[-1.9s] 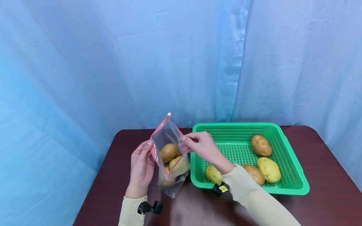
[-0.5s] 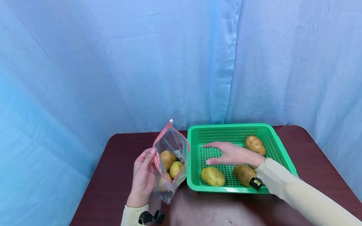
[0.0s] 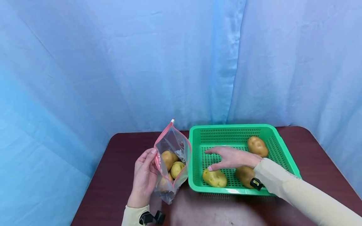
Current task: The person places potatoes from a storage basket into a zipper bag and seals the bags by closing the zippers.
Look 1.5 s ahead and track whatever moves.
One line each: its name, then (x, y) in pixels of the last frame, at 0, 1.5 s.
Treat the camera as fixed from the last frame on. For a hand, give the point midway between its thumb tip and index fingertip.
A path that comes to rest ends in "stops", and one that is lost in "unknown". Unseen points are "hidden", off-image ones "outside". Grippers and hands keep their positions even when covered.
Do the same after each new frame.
yellow potato: (215, 178) (214, 169)
right hand: (209, 159) (215, 168)

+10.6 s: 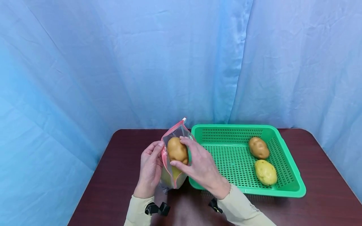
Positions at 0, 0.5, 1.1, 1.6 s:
brown potato: (178, 151) (179, 163) stops
left hand: (166, 143) (165, 148) (158, 149) (167, 154)
right hand: (178, 151) (195, 145) (193, 147) (199, 150)

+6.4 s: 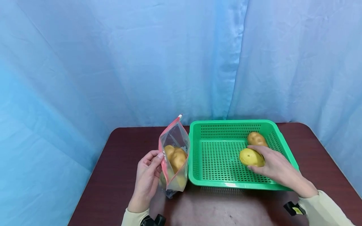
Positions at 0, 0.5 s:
right hand: (249, 157) (243, 152)

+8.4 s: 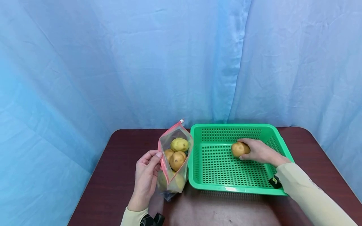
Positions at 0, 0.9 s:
brown potato: (241, 149) (237, 140)
right hand: (240, 149) (235, 140)

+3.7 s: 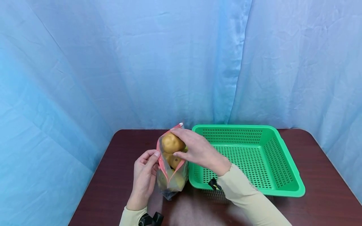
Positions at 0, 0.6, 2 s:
left hand: (162, 152) (163, 152) (157, 144)
right hand: (175, 143) (191, 137) (194, 143)

